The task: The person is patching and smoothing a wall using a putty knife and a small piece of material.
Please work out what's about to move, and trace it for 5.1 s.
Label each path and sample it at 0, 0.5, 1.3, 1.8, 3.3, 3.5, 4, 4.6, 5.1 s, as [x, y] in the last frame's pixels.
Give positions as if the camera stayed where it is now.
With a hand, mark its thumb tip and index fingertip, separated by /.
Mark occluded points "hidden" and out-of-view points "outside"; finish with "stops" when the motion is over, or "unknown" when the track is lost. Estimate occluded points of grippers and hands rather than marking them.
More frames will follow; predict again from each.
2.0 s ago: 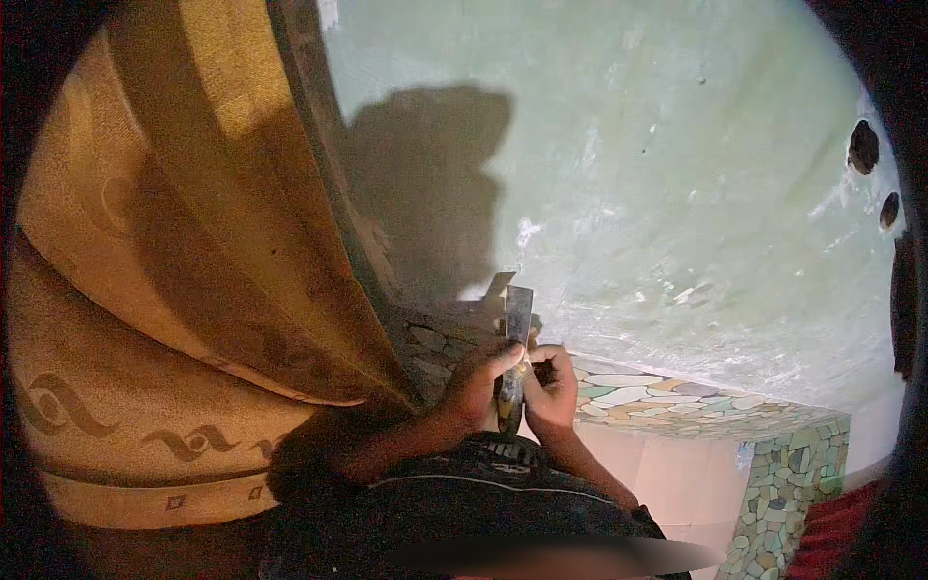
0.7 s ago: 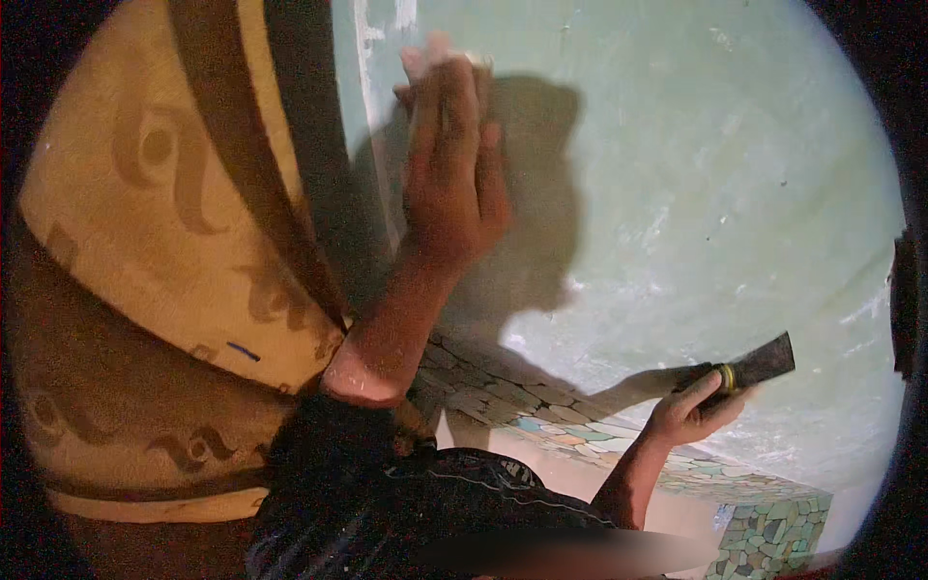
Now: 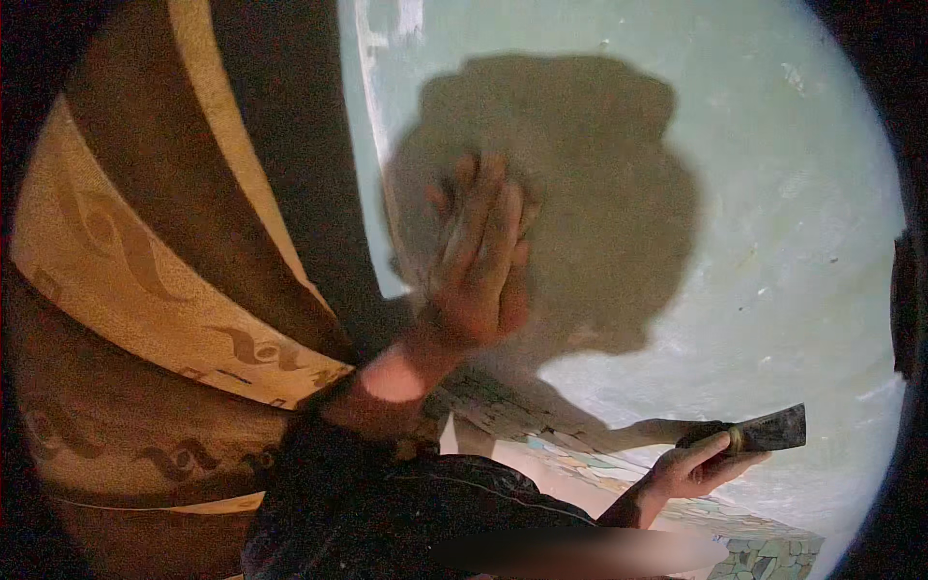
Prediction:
putty knife with black and yellow handle: [748, 435] [748, 435] [749, 433] [752, 434] [665, 437] [617, 441] [588, 460] [606, 538] outside
rolled piece of sandpaper: [493, 215] [466, 193] [462, 160] [523, 226] [464, 343] [462, 371] [473, 383] [523, 453] [597, 553]
left hand: [516, 233]/[519, 163] [521, 206]/[515, 137] [509, 207]/[498, 129] [550, 262]/[561, 186] [469, 360]/[471, 322] [466, 385]/[470, 355] [465, 380]/[469, 364] [535, 450]/[536, 430] [612, 550]/[617, 540]
right hand: [728, 439]/[764, 452] [732, 437]/[766, 450] [731, 432]/[765, 444] [734, 436]/[768, 445] [654, 453]/[697, 441] [599, 461]/[641, 445] [571, 470]/[604, 456] [597, 543]/[603, 536] outside

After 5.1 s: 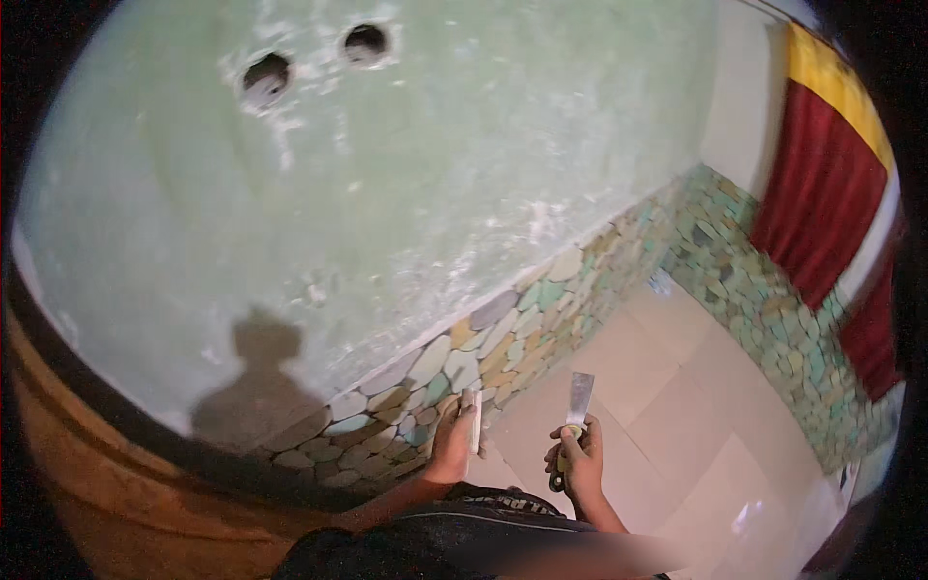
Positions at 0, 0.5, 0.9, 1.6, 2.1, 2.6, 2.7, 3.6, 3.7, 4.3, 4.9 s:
putty knife with black and yellow handle: [576, 419] [644, 467] [692, 442] [750, 471] [797, 490] [821, 479] [822, 477] hidden hidden hidden hidden
rolled piece of sandpaper: [474, 419] [594, 425] [649, 391] [731, 415] [789, 444] [819, 438] [820, 438] [839, 506] [839, 514] hidden hidden
left hand: [471, 405]/[476, 397] [601, 416]/[602, 425] [655, 377]/[657, 396] [741, 409]/[735, 421] [798, 439]/[795, 440] [824, 438]/[825, 439] [825, 438]/[825, 440] [842, 506]/[841, 509] [843, 513]/[841, 516] unknown
right hand: [565, 430]/[571, 419] [636, 469]/[643, 462] [684, 441]/[688, 440] [748, 465]/[747, 471] [798, 481]/[796, 490] [822, 467]/[821, 478] [824, 466]/[822, 477] unknown

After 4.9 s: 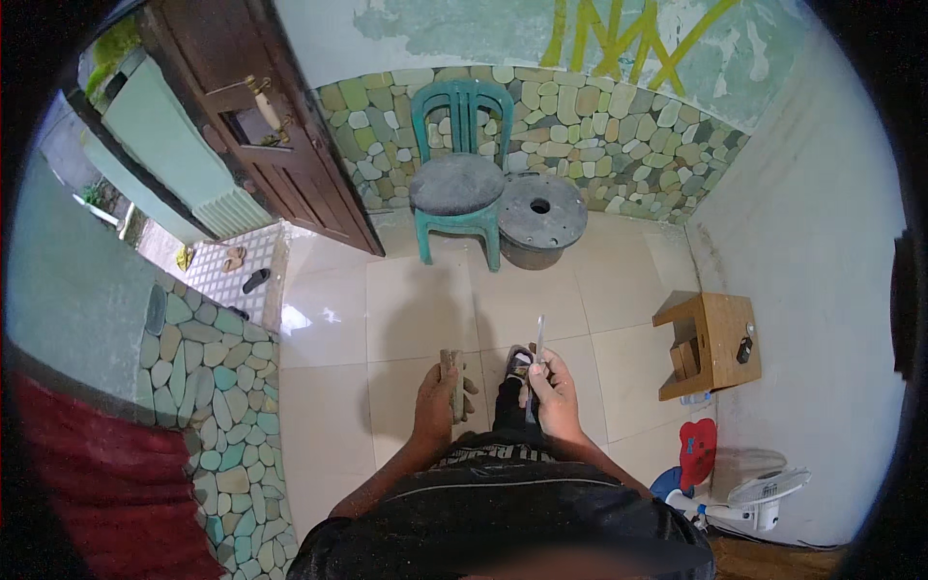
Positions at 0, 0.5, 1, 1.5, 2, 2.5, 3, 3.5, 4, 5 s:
putty knife with black and yellow handle: [536, 360] [581, 238] [591, 180] [600, 144] [635, 135] [656, 136] [644, 112] [642, 118] [641, 122] [631, 117]
rolled piece of sandpaper: [452, 383] [523, 242] [543, 174] [560, 136] [609, 133] [634, 139] [628, 112] [632, 113] [632, 114] [620, 116]
left hand: [454, 368]/[464, 367] [530, 233]/[528, 236] [548, 165]/[547, 171] [566, 133]/[567, 140] [615, 129]/[612, 136] [639, 135]/[631, 142] [634, 109]/[628, 116] [637, 110]/[633, 115] [639, 111]/[635, 118] [628, 118]/[625, 114]
right hand: [533, 365]/[530, 350] [575, 242]/[577, 236] [586, 181]/[589, 180] [595, 141]/[600, 143] [635, 135]/[633, 135] [656, 137]/[652, 140] [645, 111]/[639, 115] [641, 116]/[635, 121] [638, 120]/[635, 124] [630, 108]/[625, 121]

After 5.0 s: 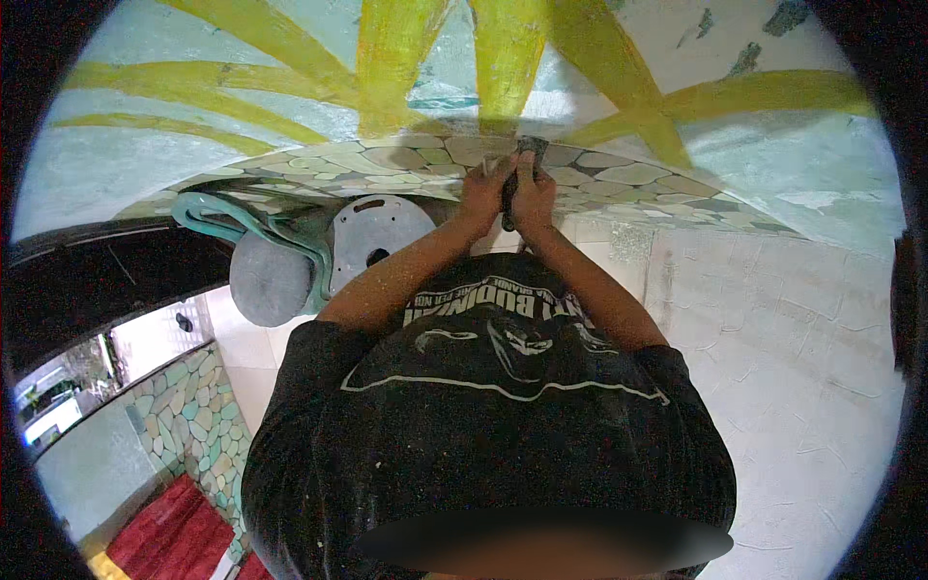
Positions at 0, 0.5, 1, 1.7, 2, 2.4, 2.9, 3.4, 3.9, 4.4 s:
rolled piece of sandpaper: [493, 170] [494, 166] [491, 170] [491, 161] [496, 156] [502, 159] [497, 149] [494, 166] [488, 158] [487, 164]
left hand: [513, 175]/[514, 156] [511, 162]/[511, 163] [505, 183]/[507, 158] [513, 155]/[512, 161] [520, 162]/[512, 155] [520, 159]/[516, 163] [521, 151]/[515, 154] [514, 165]/[506, 169] [506, 159]/[503, 166] [508, 160]/[496, 157]
right hand: [522, 154]/[506, 177] [525, 151]/[506, 169] [518, 153]/[503, 168] [522, 149]/[507, 165] [526, 147]/[510, 168] [530, 150]/[513, 170] [525, 142]/[512, 158] [522, 150]/[508, 166] stops

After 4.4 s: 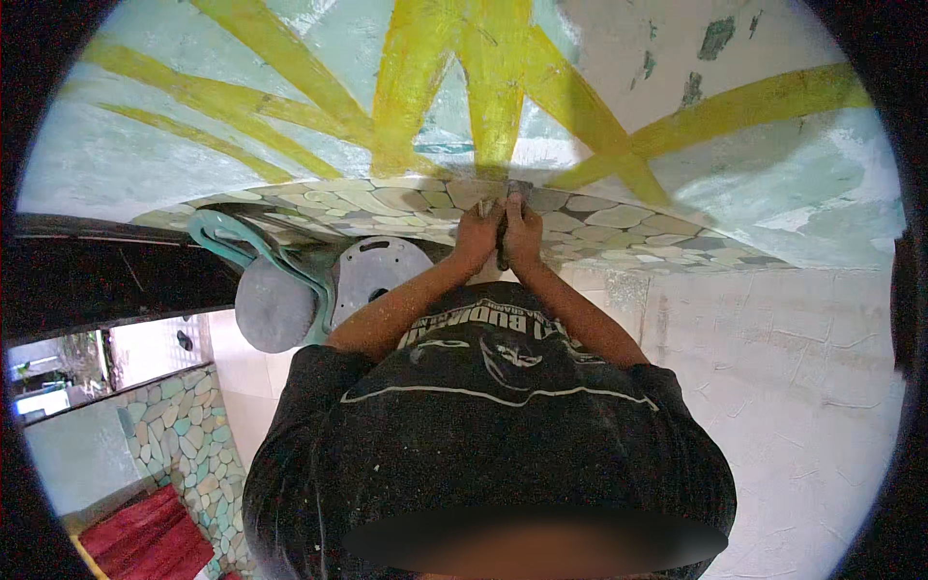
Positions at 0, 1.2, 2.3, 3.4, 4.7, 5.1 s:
putty knife with black and yellow handle: [510, 215] [536, 215] [527, 217] [531, 211] stops
rolled piece of sandpaper: [487, 207] [514, 204] [506, 208] [511, 198] stops
left hand: [507, 204]/[496, 202] [531, 206]/[522, 201] [526, 210]/[517, 214] [526, 199]/[515, 215] [531, 210]/[522, 208] [532, 211]/[524, 208]
right hand: [515, 191]/[502, 207] [540, 193]/[524, 209] [534, 196]/[520, 210] [535, 194]/[520, 209] [540, 199]/[530, 217] [539, 198]/[524, 215]

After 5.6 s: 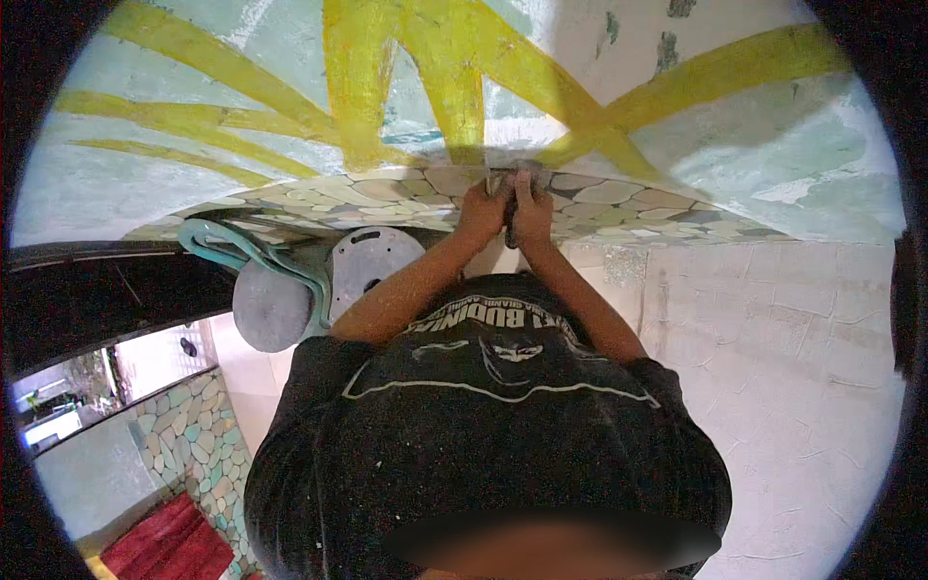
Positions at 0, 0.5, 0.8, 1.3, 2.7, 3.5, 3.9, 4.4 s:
putty knife with black and yellow handle: [518, 194] [506, 199] [501, 198] [489, 187] [489, 191] [492, 181] stops
rolled piece of sandpaper: [494, 184] [483, 190] [477, 191] [465, 179] [462, 182] [463, 171] [463, 184] [463, 176]
left hand: [513, 181]/[507, 189] [504, 189]/[499, 186] [492, 184]/[487, 191] [483, 178]/[475, 181] [479, 171]/[473, 178] [479, 170]/[473, 174] stops
right hand: [520, 174]/[507, 188] [511, 174]/[500, 188] [500, 175]/[493, 189] [490, 173]/[481, 185] [493, 164]/[484, 181] stops

